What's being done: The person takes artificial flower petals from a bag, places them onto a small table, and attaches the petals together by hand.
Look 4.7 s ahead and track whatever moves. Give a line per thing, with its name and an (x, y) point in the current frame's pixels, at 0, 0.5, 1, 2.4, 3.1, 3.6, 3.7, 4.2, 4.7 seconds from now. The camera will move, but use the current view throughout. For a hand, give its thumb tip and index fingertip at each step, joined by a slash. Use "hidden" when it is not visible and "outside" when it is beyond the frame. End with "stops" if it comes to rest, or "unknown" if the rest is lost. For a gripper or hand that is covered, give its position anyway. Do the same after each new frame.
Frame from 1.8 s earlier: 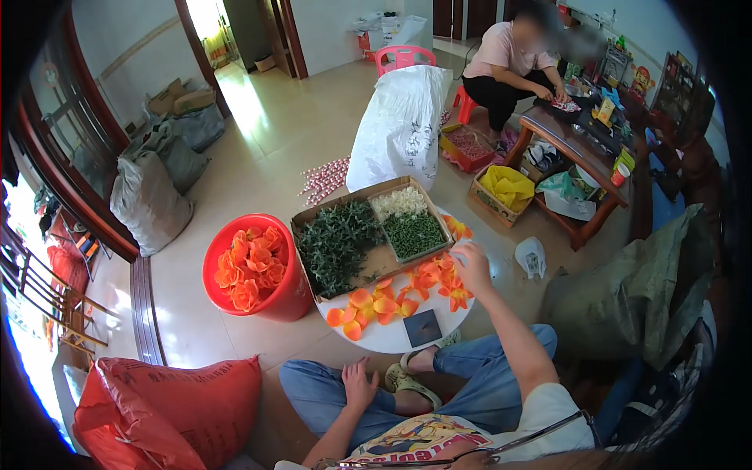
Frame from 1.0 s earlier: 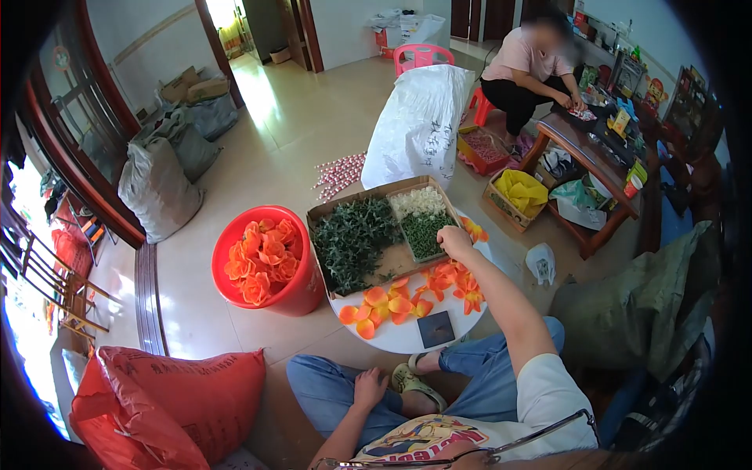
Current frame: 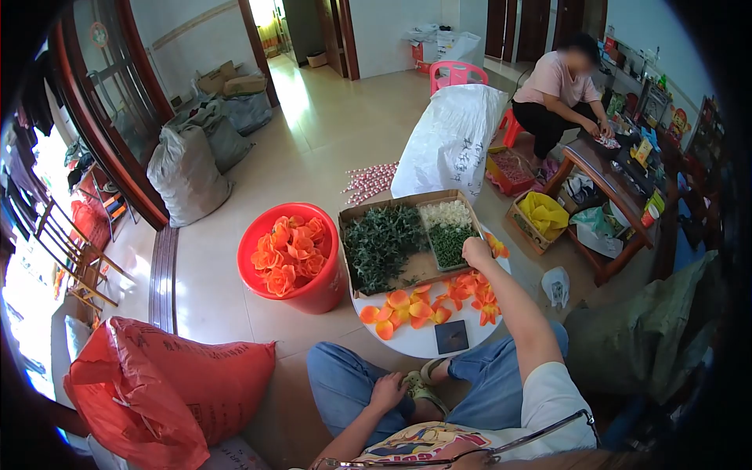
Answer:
orange-yellow fabric petal layer: (486, 308) (486, 308) (486, 308) (486, 308) (486, 308) (486, 308) (488, 304) (487, 288) (503, 272)
small green plastic stem piece: hidden hidden (481, 237) (456, 333) stops
right hand: (464, 253)/(464, 254) (466, 254)/(467, 253) (474, 245)/(472, 247) (461, 334)/(465, 330) (486, 340)/(492, 331) (486, 318)/(488, 313) (491, 320)/(493, 315) (492, 295)/(499, 283) (505, 279)/(503, 284)

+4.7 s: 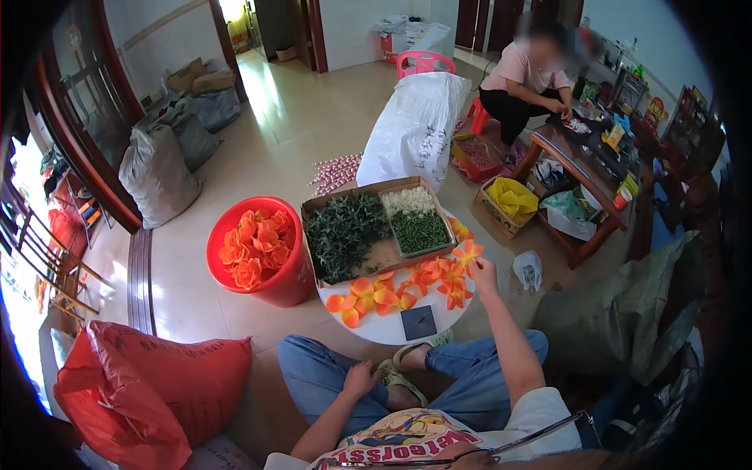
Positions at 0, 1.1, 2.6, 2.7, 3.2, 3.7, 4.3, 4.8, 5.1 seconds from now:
orange-yellow fabric petal layer: (468, 256) (423, 335) (428, 349) (426, 347) (433, 343) (430, 316) (423, 312) stops
left hand: (380, 373)/(374, 365) (421, 351)/(425, 343) (420, 356)/(419, 345) (415, 356)/(417, 344) (407, 344)/(409, 333) (417, 319)/(407, 314) (413, 314)/(403, 311) (411, 317)/(403, 314) (408, 318)/(405, 315)
right hand: (469, 263)/(468, 268) (437, 354)/(429, 343) (446, 335)/(450, 322) (446, 341)/(439, 339) (434, 346)/(432, 343) (435, 312)/(434, 311) stops

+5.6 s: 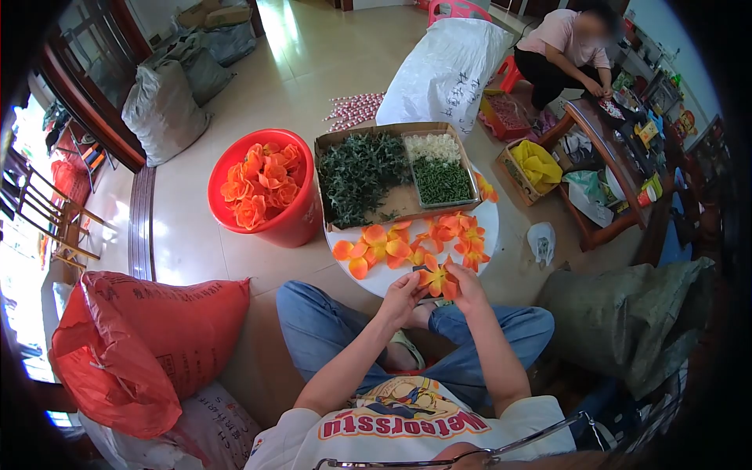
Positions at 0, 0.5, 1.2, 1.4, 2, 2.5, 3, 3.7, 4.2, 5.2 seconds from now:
left hand: (415, 274)/(423, 272) (416, 276)/(420, 270) (400, 286)/(397, 277) (409, 278)/(408, 269) (426, 287)/(428, 277) (432, 285)/(430, 273) (430, 281)/(431, 274) (435, 280)/(434, 272) (435, 281)/(436, 272) (429, 276)/(433, 277)
right hand: (450, 265)/(442, 264) (460, 263)/(452, 264) (463, 258)/(458, 265) (450, 254)/(448, 268) (447, 273)/(445, 274) (445, 273)/(446, 269) (447, 275)/(446, 271) (447, 277)/(444, 271) (447, 275)/(445, 273) (449, 287)/(445, 280)

